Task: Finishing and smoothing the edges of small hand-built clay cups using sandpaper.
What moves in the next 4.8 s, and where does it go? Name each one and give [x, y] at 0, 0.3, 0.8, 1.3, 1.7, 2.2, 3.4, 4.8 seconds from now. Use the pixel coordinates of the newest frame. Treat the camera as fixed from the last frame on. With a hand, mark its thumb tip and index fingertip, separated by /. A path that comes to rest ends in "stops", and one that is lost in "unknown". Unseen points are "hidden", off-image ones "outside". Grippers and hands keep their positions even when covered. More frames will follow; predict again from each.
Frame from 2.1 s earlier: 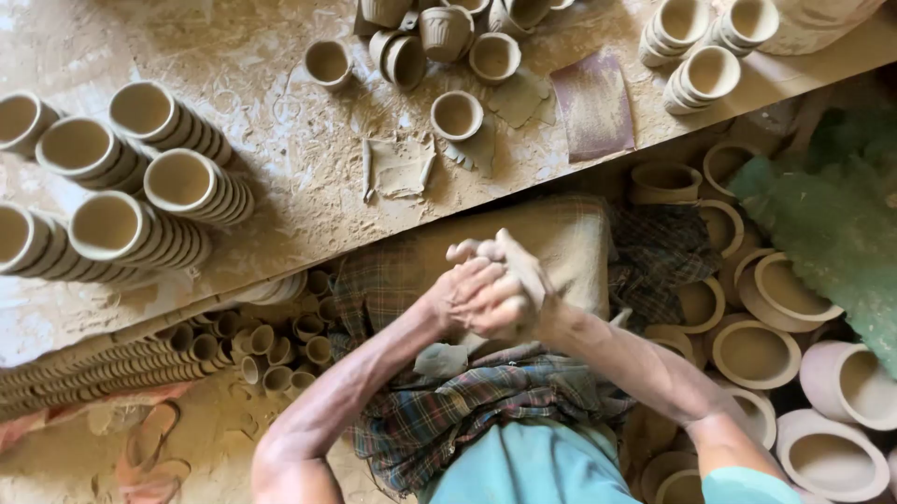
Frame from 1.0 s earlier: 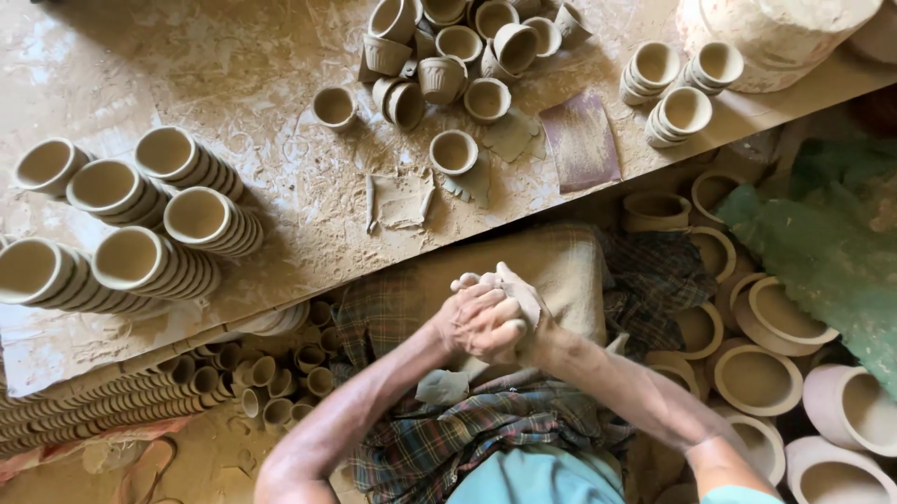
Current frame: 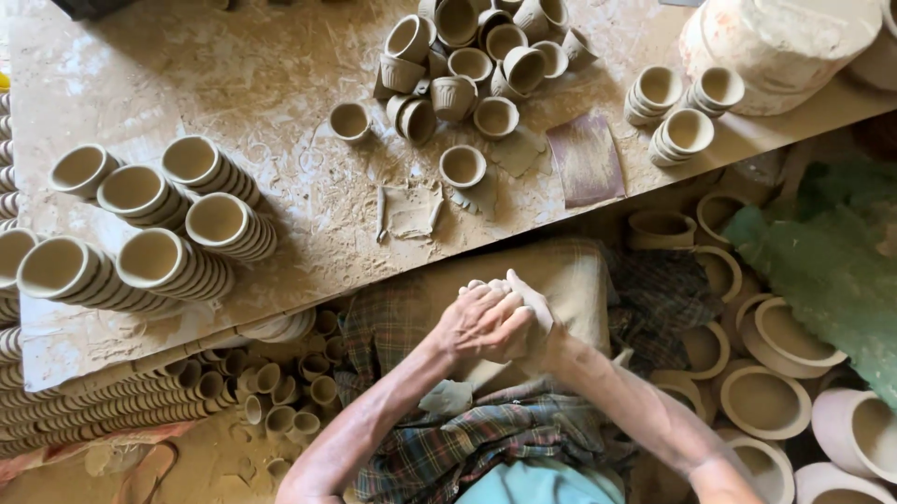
small ribbed clay cup: [516, 333] [513, 329] [517, 323] [503, 312] [492, 304] [466, 307] [497, 308] [508, 308]
worn clay-coated sandpaper piece: [533, 305] [518, 290] [529, 316] [509, 316] [534, 306] [534, 312] [530, 310] [519, 296]
left hand: [513, 320]/[519, 308] [517, 314]/[519, 292] [503, 307]/[507, 300] [502, 293]/[510, 288] [493, 296]/[489, 292] [476, 289]/[474, 286] [473, 301]/[497, 294] [510, 321]/[497, 285]
right hand: [506, 268]/[483, 288] [534, 266]/[495, 272] [532, 261]/[492, 268] [526, 284]/[503, 285] [547, 261]/[523, 277] [548, 245]/[532, 270] [546, 261]/[523, 285] [544, 295]/[504, 278]

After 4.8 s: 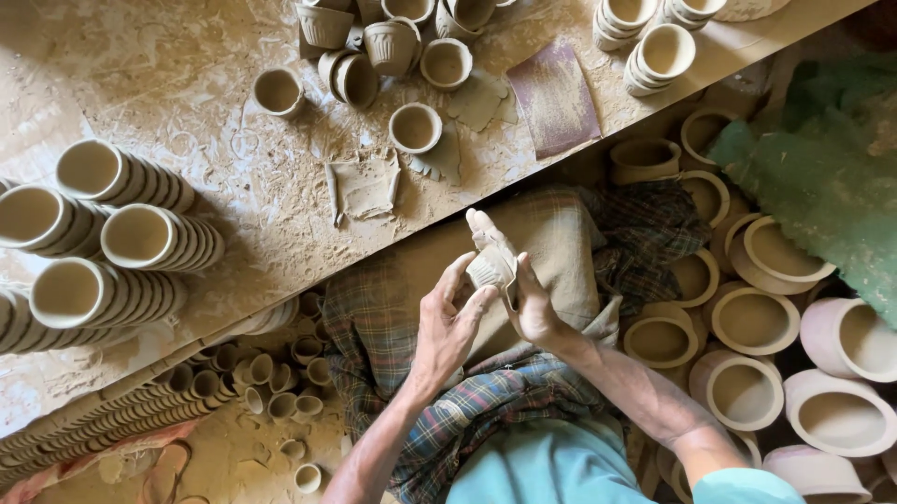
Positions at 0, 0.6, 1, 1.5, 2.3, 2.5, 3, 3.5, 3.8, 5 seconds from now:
worn clay-coated sandpaper piece: [502, 255] [505, 285] [512, 272] [509, 284] [506, 278] [516, 282] [520, 276] [526, 263] [517, 270] [522, 283]
left hand: [491, 289]/[475, 250] [475, 304]/[485, 264] [498, 289]/[474, 242] [494, 290]/[480, 251] [478, 281]/[487, 260] [498, 288]/[505, 261] [490, 304]/[508, 266] [507, 290]/[498, 257] [476, 304]/[511, 275] [500, 290]/[507, 271]
right hand: [528, 252]/[484, 236] [514, 253]/[477, 229] [522, 243]/[490, 209] [511, 259]/[489, 209] [518, 262]/[489, 215] [519, 278]/[496, 226] [522, 249]/[492, 226] [527, 276]/[501, 235] [523, 250]/[489, 228] [530, 273]/[502, 233]

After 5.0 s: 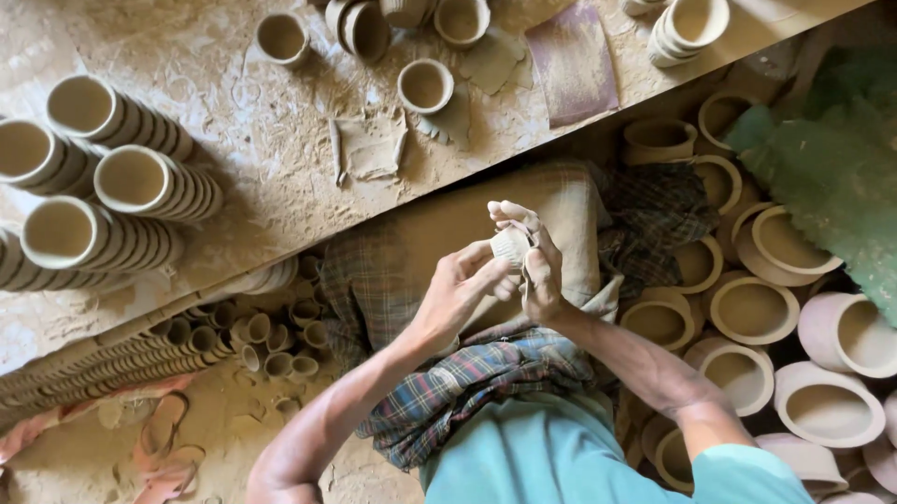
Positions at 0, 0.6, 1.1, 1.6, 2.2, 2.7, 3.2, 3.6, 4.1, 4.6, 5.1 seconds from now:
small ribbed clay cup: [510, 249] [499, 265] [503, 260] [495, 253] [462, 244] [470, 235] [461, 244] [451, 245] [424, 264] [423, 271] [446, 268]
worn clay-coated sandpaper piece: [526, 259] [515, 273] [517, 265] [511, 267] [511, 251] [508, 244] [497, 231] [490, 241] [522, 237] [526, 246] [528, 253]
left hand: [502, 266]/[510, 247] [465, 271]/[501, 253] [499, 271]/[506, 287] [459, 284]/[504, 262] [463, 271]/[457, 227] [477, 257]/[461, 213] [462, 264]/[437, 221] [463, 266]/[450, 221] [400, 252]/[439, 269] [399, 259]/[444, 258] [408, 254]/[452, 266]
right hand: [534, 249]/[507, 207] [516, 238]/[477, 224] [530, 280]/[506, 227] [512, 220]/[474, 204] [543, 205]/[482, 200] [533, 275]/[498, 236] [510, 241]/[510, 188] [501, 244]/[474, 222] [543, 249]/[518, 230] [545, 258]/[521, 237] [540, 263]/[518, 229]

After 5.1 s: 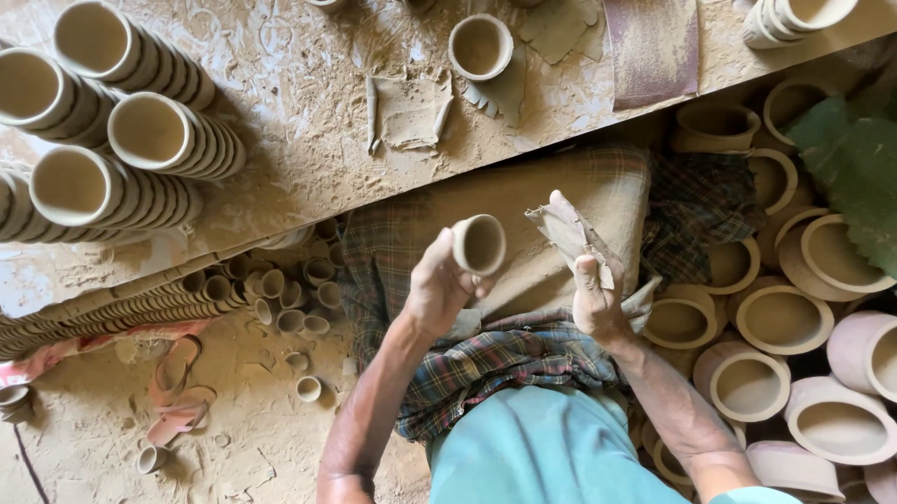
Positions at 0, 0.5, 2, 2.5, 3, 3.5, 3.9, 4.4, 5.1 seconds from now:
small ribbed clay cup: [478, 245] [491, 244] [480, 199] [503, 232] [500, 251] [505, 280] [485, 257] [472, 228] [497, 227]
worn clay-coated sandpaper piece: [572, 241] [556, 230] [514, 224] [533, 213] [518, 207] [519, 237] [516, 238] [509, 223] [522, 202]
left hand: [439, 225]/[484, 243] [497, 262]/[482, 205] [500, 230]/[500, 222] [514, 246]/[519, 237] [511, 278]/[517, 279] [519, 305]/[510, 308] [500, 282]/[498, 276] [493, 251]/[491, 248] [507, 246]/[510, 234]
right hand: [586, 254]/[563, 211] [584, 234]/[557, 211] [520, 255]/[521, 192] [544, 225]/[513, 179] [544, 211]/[502, 200] [543, 245]/[503, 217] [535, 249]/[500, 212] [521, 233]/[495, 191] [544, 212]/[502, 193]

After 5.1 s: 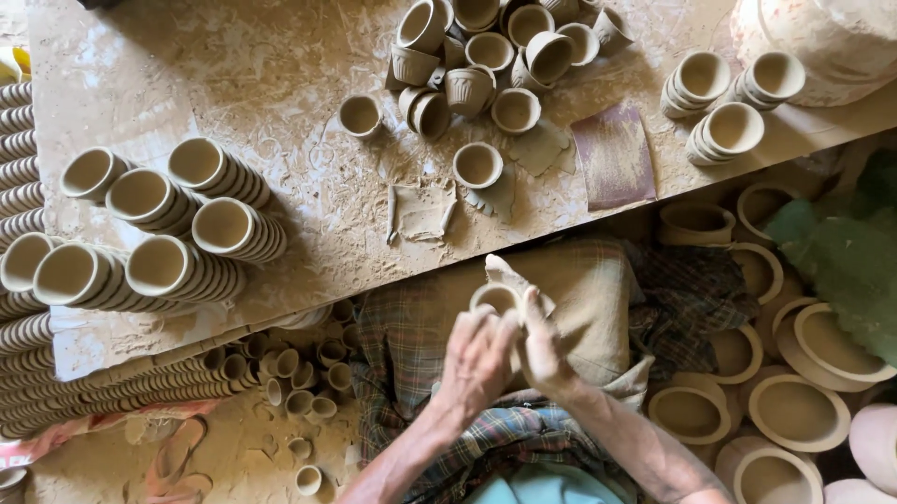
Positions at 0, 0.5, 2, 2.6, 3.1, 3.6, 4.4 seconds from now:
small ribbed clay cup: [495, 305] [479, 297] [480, 285] [458, 271] [458, 271] [448, 270] [477, 274]
worn clay-coated sandpaper piece: [516, 286] [503, 276] [498, 263] [484, 293] [480, 274] [474, 289] [496, 257]
left hand: [504, 322]/[506, 311] [474, 323]/[485, 306] [484, 314]/[491, 307] [465, 295]/[471, 279] [470, 297]/[474, 284] [452, 291]/[456, 280] [493, 298]/[493, 291]
right hand: [534, 294]/[499, 278] [527, 268]/[489, 262] [512, 274]/[481, 236] [483, 312]/[484, 264] [492, 293]/[481, 247] [478, 301]/[476, 258] [495, 300]/[501, 240]

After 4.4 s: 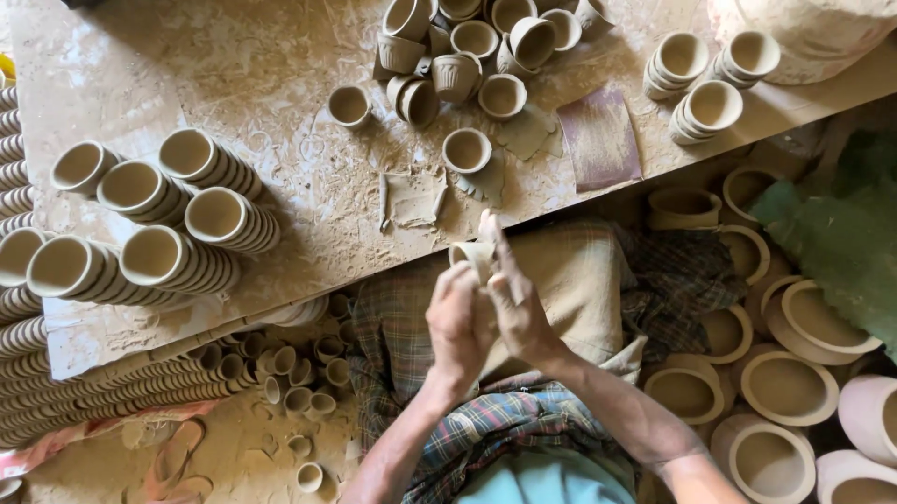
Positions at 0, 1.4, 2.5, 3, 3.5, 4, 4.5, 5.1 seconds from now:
small ribbed clay cup: [471, 260] [479, 259] [481, 273] [468, 270] [482, 263] [500, 284] [500, 282] [496, 274]
worn clay-coated sandpaper piece: [489, 242] [506, 262] [517, 262] [514, 258] stops
left hand: [488, 283]/[488, 277] [491, 295]/[491, 282] [484, 307]/[493, 289] [447, 281]/[468, 260] [492, 284]/[485, 278] [510, 314]/[511, 299] [509, 311]/[510, 291] [510, 305]/[499, 303]
right hand: [489, 284]/[494, 225] [531, 251]/[491, 240] [543, 243]/[496, 234] [543, 244]/[499, 233] [530, 255]/[494, 236] [530, 250]/[499, 234] [527, 256]/[503, 248] [523, 259]/[501, 236]

